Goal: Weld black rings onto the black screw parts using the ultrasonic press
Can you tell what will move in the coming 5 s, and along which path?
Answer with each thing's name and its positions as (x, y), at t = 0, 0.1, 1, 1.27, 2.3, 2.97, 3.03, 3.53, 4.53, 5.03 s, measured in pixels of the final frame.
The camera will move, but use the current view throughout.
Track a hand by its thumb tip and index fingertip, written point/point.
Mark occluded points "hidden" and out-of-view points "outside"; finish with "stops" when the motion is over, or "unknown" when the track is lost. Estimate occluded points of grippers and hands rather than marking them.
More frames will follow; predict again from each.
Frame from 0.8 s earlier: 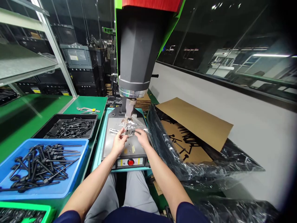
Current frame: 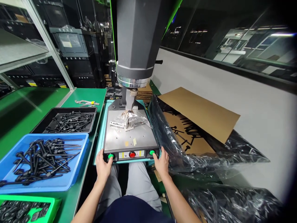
left hand: (110, 156)/(103, 148) (110, 157)/(103, 149) (110, 156)/(103, 148) (111, 155)/(106, 147) (125, 126)/(121, 119) (130, 126)/(126, 117) (131, 125)/(127, 116) (129, 122)/(124, 114) (91, 155)/(88, 153) (23, 220)/(21, 217)
right hand: (155, 153)/(161, 147) (153, 155)/(159, 149) (154, 153)/(158, 149) (154, 154)/(158, 149) (156, 118)/(157, 117) (130, 122)/(131, 115) (130, 119)/(132, 112) (132, 115)/(131, 113) (137, 143)/(137, 139) unknown

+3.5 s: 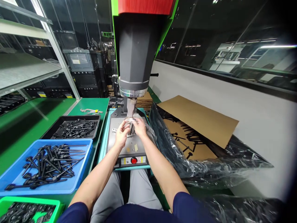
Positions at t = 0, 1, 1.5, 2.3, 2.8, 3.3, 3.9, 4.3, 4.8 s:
black ring: hidden hidden (28, 220) (51, 206) (122, 161) (124, 165) (126, 163) (129, 160) (131, 133)
black screw part: hidden hidden hidden (174, 136) (131, 165) (129, 170) (131, 169) (134, 174) (133, 143)
left hand: (130, 127)/(126, 120) (96, 158)/(93, 157) (30, 221)/(27, 219) (55, 207)/(46, 220) (125, 168)/(122, 159) (127, 173)/(123, 164) (124, 161)/(125, 161) (128, 157)/(128, 155) (125, 129)/(126, 127)
right hand: (133, 121)/(132, 120) (138, 146)/(138, 143) unknown

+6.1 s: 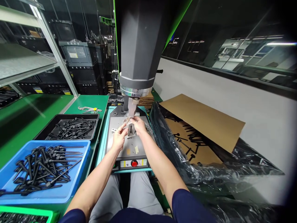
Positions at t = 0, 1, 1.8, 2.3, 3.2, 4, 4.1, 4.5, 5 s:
clear plastic film sheet: (130, 122) (130, 124) (131, 126) (131, 126) (131, 126) (132, 123) (132, 123) (133, 122) (132, 128)
black ring: (130, 120) (131, 120) (131, 120) (131, 120) (131, 120) (131, 120) (131, 120) (131, 119) (132, 137)
black screw part: (130, 126) (131, 127) (131, 127) (131, 127) (131, 127) (131, 127) (131, 127) (130, 127) (127, 147)
left hand: (129, 129)/(126, 124) (128, 127)/(125, 122) (111, 158)/(106, 150) (110, 162)/(105, 155) (110, 157)/(106, 150) (130, 125)/(126, 118) (130, 125)/(126, 117) (127, 123)/(125, 116) (125, 142)/(125, 136)
right hand: (130, 119)/(131, 117) (136, 126)/(137, 120) (152, 157)/(152, 152) (155, 161)/(163, 154) (157, 161)/(162, 155) (132, 134)/(130, 128) (134, 129)/(133, 122) (132, 119)/(131, 118) (133, 137)/(131, 133)

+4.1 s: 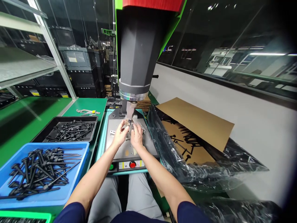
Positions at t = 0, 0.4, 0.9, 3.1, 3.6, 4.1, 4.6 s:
black ring: (130, 121) (129, 121) (131, 137) hidden hidden hidden hidden
black screw part: (129, 127) (129, 128) (127, 146) hidden hidden hidden hidden
black ring: hidden hidden hidden (32, 216) (120, 162) (120, 163) (122, 160)
black screw part: hidden hidden hidden (182, 139) (129, 165) stops
left hand: (129, 127)/(125, 119) (126, 124)/(124, 118) (124, 142)/(124, 137) (33, 217)/(33, 213) (120, 167)/(116, 164) (118, 166)/(117, 165) (121, 163)/(119, 162)
right hand: (132, 130)/(131, 124) (130, 121)/(129, 120) (132, 137)/(130, 134) (181, 139)/(184, 142) (135, 172)/(129, 171) (132, 173)/(129, 179) (131, 173)/(127, 172)

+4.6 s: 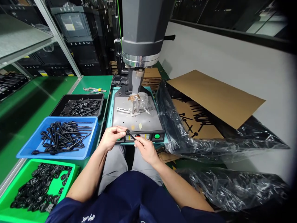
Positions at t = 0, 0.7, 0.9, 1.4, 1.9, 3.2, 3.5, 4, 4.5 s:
black ring: (127, 131) (135, 99) stops
black screw part: (133, 138) (136, 107) (136, 105) stops
left hand: (126, 134)/(125, 133) (136, 100)/(135, 98) (136, 98)/(136, 97) (137, 97)/(136, 97) (133, 92)/(132, 91) (124, 91)/(123, 88) (125, 101)/(122, 95) (130, 106)/(125, 99) unknown
right hand: (136, 142)/(132, 141) (141, 120)/(142, 115) (144, 126)/(144, 122) (147, 127)/(146, 123) (153, 109)/(154, 107) (155, 98)/(151, 99) (148, 105)/(148, 97) (157, 101)/(158, 102) (154, 111)/(154, 110)

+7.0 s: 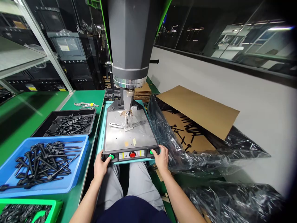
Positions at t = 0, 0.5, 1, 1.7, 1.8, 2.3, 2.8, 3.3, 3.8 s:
black ring: (128, 113) (128, 113) (128, 113) (128, 113) (128, 113) (128, 114) (129, 123) (123, 138) (79, 117)
black screw part: (127, 119) (127, 119) (127, 119) (127, 119) (127, 119) (128, 118) (128, 130) (122, 143) (85, 123)
left hand: (110, 156)/(104, 150) (110, 155)/(104, 149) (109, 155)/(103, 150) (116, 127)/(117, 122) (116, 126)/(118, 122) (122, 124)/(121, 117) (121, 123)/(119, 117) (122, 147)/(123, 141) (96, 129)/(95, 130)
right hand: (153, 149)/(158, 145) (155, 151)/(159, 144) (156, 151)/(159, 145) (130, 143)/(125, 141) (128, 141)/(124, 137) (128, 116)/(129, 110) (130, 123)/(130, 121) (124, 141)/(122, 135) (127, 138)/(126, 133)

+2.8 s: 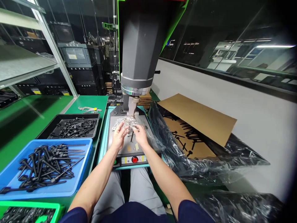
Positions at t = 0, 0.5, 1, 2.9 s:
black ring: (133, 127) (129, 142) (87, 121) hidden
black screw part: (132, 134) (127, 146) (93, 126) hidden
left hand: (125, 127)/(124, 122) (127, 150)/(127, 145) (102, 132)/(101, 133) unknown
right hand: (134, 128)/(133, 126) (129, 145)/(127, 139) (132, 142)/(130, 137) unknown

